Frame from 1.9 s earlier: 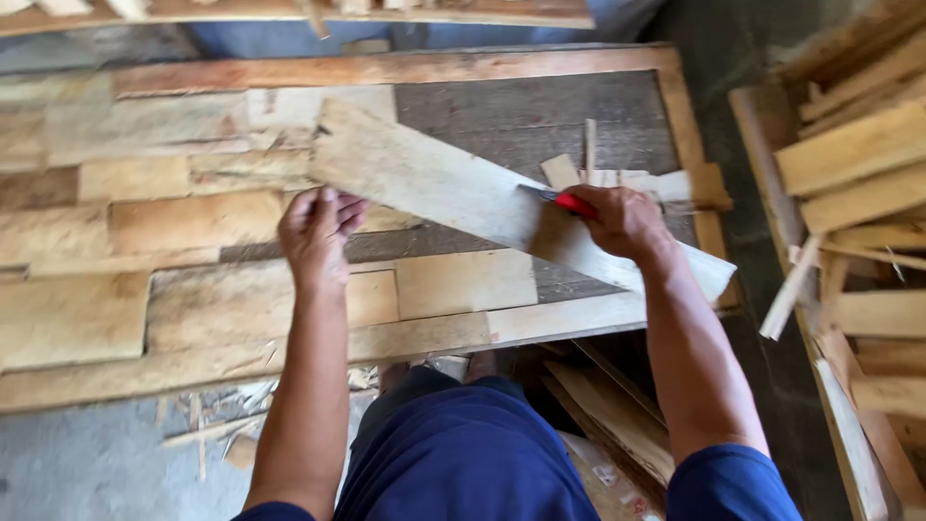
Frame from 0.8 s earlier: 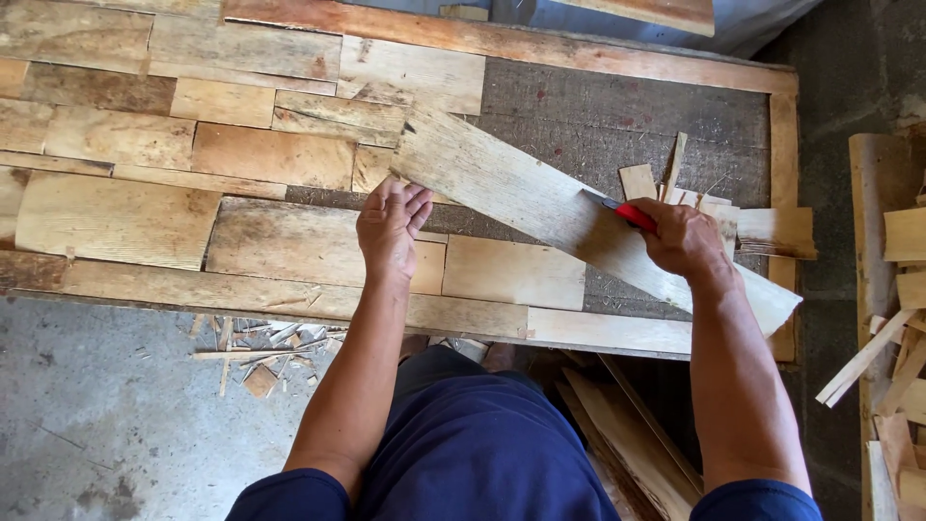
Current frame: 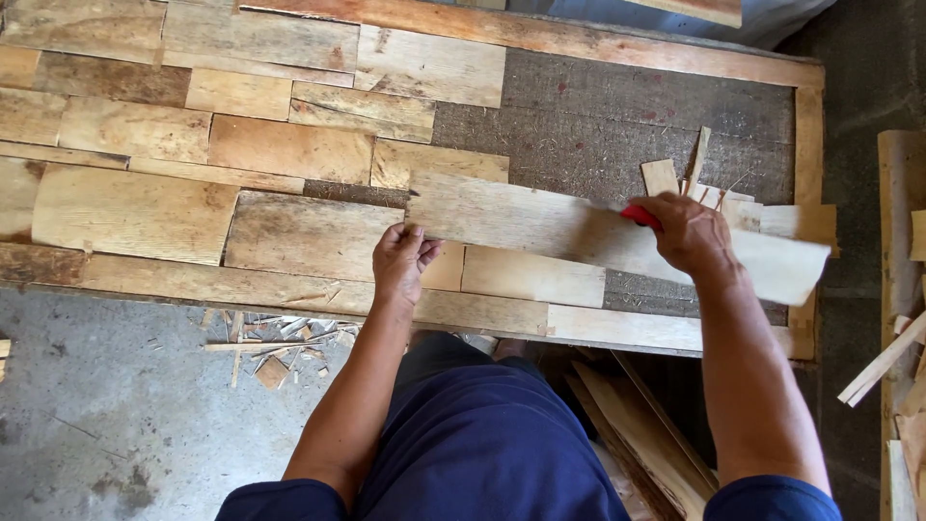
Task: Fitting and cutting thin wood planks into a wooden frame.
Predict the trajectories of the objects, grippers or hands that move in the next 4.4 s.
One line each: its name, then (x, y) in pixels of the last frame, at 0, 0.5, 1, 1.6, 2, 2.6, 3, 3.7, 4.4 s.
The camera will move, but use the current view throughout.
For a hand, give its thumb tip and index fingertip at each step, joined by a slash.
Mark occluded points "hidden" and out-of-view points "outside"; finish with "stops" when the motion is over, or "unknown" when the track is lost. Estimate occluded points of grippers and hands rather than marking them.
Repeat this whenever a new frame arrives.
thin tan wood plank: (608, 236) (606, 149) (619, 122) (616, 100) (605, 105) (596, 102) (592, 102) (586, 100) (582, 102)
red utility knife: (637, 214) (638, 209) (629, 171) (622, 151) (612, 157) (608, 156) (607, 157) (603, 152) (608, 158)
left hand: (420, 228)/(420, 227) (405, 191)/(408, 190) (436, 152)/(438, 154) (423, 170)/(425, 147) (425, 169)/(429, 144) (423, 169)/(433, 143) (427, 169)/(439, 144) stops
right hand: (640, 211)/(629, 209) (602, 192)/(625, 195) (600, 167)/(608, 169) (600, 149)/(609, 149) (592, 154)/(601, 156) (588, 154)/(594, 156) stops

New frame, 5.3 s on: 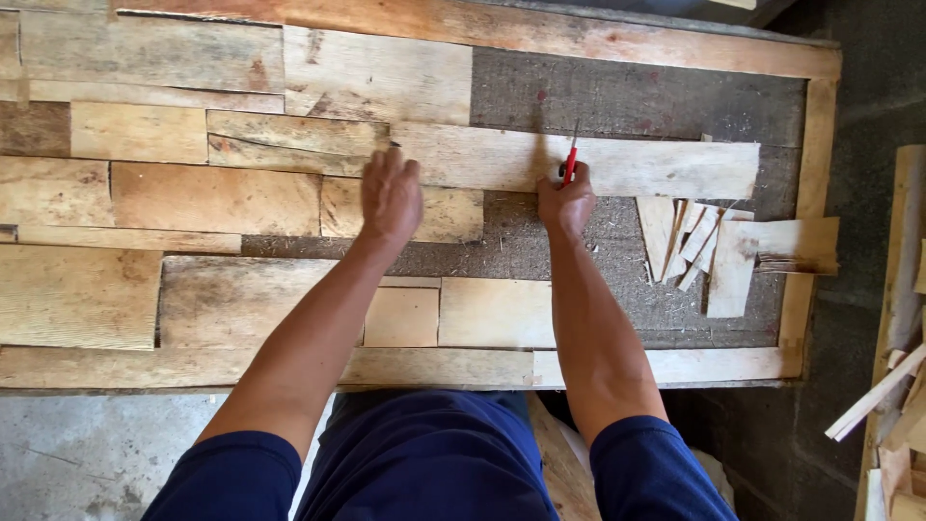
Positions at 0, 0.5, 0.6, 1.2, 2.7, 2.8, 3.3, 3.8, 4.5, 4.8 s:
red utility knife: (570, 162) (570, 163) (569, 163) (579, 172) (565, 169) (564, 169) (560, 188) (556, 205) (553, 223) (567, 178)
left hand: (405, 176)/(408, 178) (523, 184)/(540, 157) (523, 182)/(539, 157) (525, 186)/(522, 178) (528, 184)/(527, 176) (526, 183)/(526, 181) (535, 170)/(552, 154) (545, 180)/(531, 165) (537, 180)/(526, 157) (530, 170)/(528, 166)
right hand: (543, 178)/(566, 171) (549, 175)/(569, 166) (551, 176)/(570, 165) (583, 189)/(593, 159) (567, 194)/(573, 154) (568, 195)/(573, 154) (565, 213)/(567, 175) (564, 230)/(568, 190) (563, 244)/(562, 211) (567, 202)/(578, 173)

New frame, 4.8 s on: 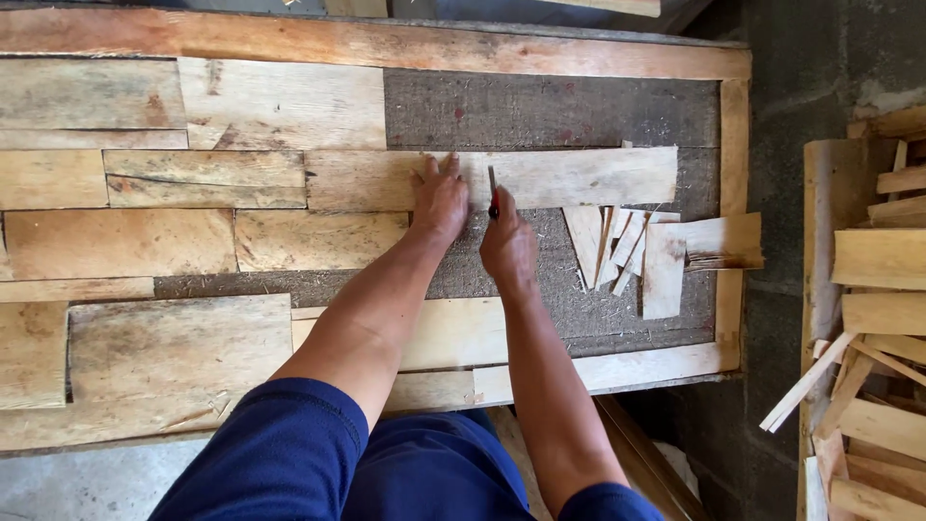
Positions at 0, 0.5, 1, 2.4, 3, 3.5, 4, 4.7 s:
red utility knife: (495, 200) (488, 182) (486, 182) (489, 247) (486, 187) (486, 186) (483, 184) (504, 254)
left hand: (460, 194)/(459, 191) (457, 204)/(452, 209) (464, 204)/(457, 195) (460, 204)/(455, 204) (453, 210)/(452, 215) (453, 206)/(449, 215) (455, 214)/(450, 205) (461, 199)/(453, 198)
right hand: (497, 224)/(505, 194) (493, 208)/(495, 175) (489, 202)/(491, 168) (505, 270)/(497, 236) (488, 203)/(491, 174) (495, 210)/(497, 177) (484, 213)/(494, 170) (511, 274)/(505, 244)

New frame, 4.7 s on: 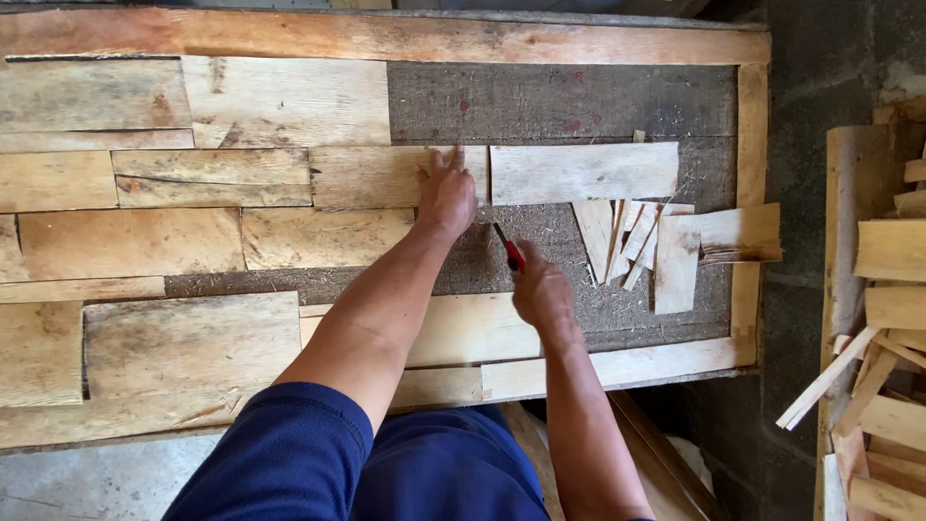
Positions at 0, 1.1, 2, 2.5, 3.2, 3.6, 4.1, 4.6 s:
thin tan wood plank: (399, 177) (399, 177) (376, 183) (372, 190) (494, 207) (475, 203) (448, 252) (452, 190)
red utility knife: (512, 252) (582, 294) stops
left hand: (468, 196)/(460, 195) (465, 207)/(450, 187) (292, 257)/(268, 235) (296, 288)/(265, 269) (411, 278)/(418, 265) (407, 289)/(401, 271) (375, 268)/(385, 240) (452, 266)/(450, 235)
right hand: (519, 272)/(513, 241) (726, 224)/(757, 223) (442, 216)/(419, 150) (440, 221)/(412, 142) (466, 301)/(431, 232) (523, 250)/(576, 208) (533, 237)/(535, 235) (482, 229)/(485, 228)

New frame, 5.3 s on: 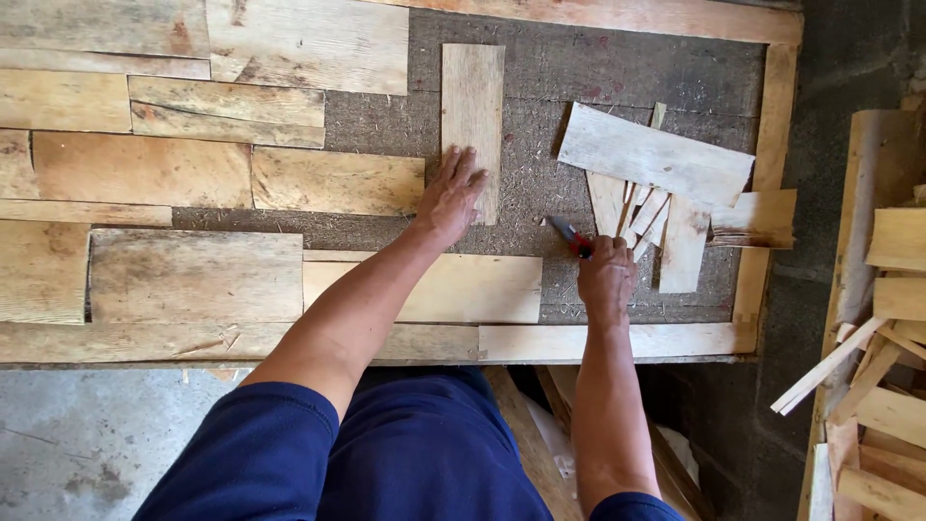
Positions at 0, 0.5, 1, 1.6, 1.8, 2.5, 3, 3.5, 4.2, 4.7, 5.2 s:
red utility knife: (580, 245) (523, 163) (508, 167) (509, 230) (511, 262) (508, 183) (537, 204) (509, 191) (512, 228) (507, 255) (534, 195)
left hand: (477, 213)/(488, 168) (467, 219)/(484, 176) (463, 197)/(492, 172) (465, 202)/(495, 166) (476, 216)/(497, 167) (458, 196)/(503, 150) (463, 205)/(496, 169) (457, 204)/(503, 160) (461, 217)/(498, 175) (482, 214)/(495, 168) (469, 167)/(480, 149)
right hand: (584, 259)/(593, 245) (525, 185)/(534, 158) (509, 188)/(514, 165) (518, 257)/(515, 222) (524, 280)/(520, 250) (514, 210)/(519, 175) (545, 220)/(546, 199) (516, 211)/(514, 180) (516, 248)/(517, 220) (513, 283)/(511, 244) (532, 212)/(542, 176)

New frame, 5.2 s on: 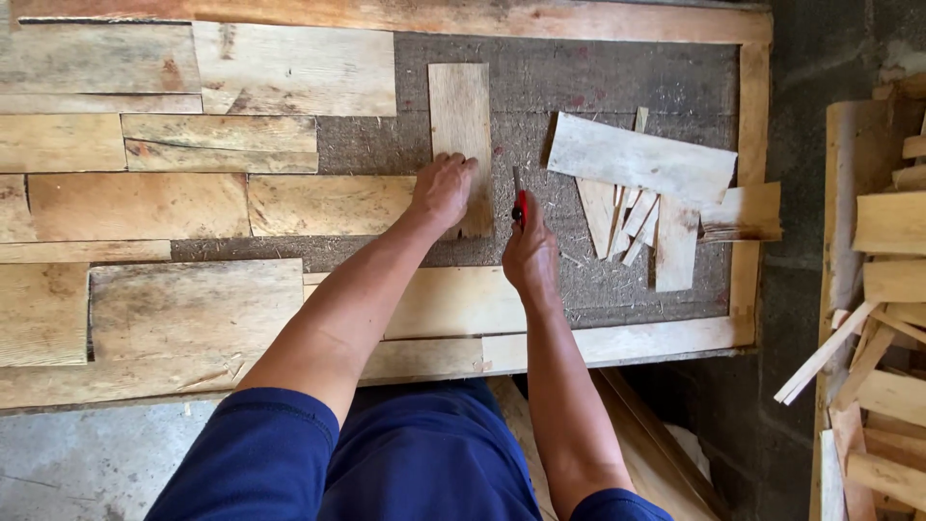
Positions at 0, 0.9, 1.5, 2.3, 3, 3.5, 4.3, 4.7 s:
red utility knife: (521, 207) (484, 99) (479, 97) (484, 120) (497, 97) (484, 104) (484, 124) (483, 130)
left hand: (456, 184)/(466, 165) (464, 199)/(473, 126) stops
right hand: (521, 223)/(527, 188) (482, 136)/(495, 83) (487, 135)/(491, 78) (483, 141)/(491, 115) (501, 131)/(507, 86) (491, 127)/(492, 94) (482, 135)/(491, 112) (480, 143)/(488, 122)

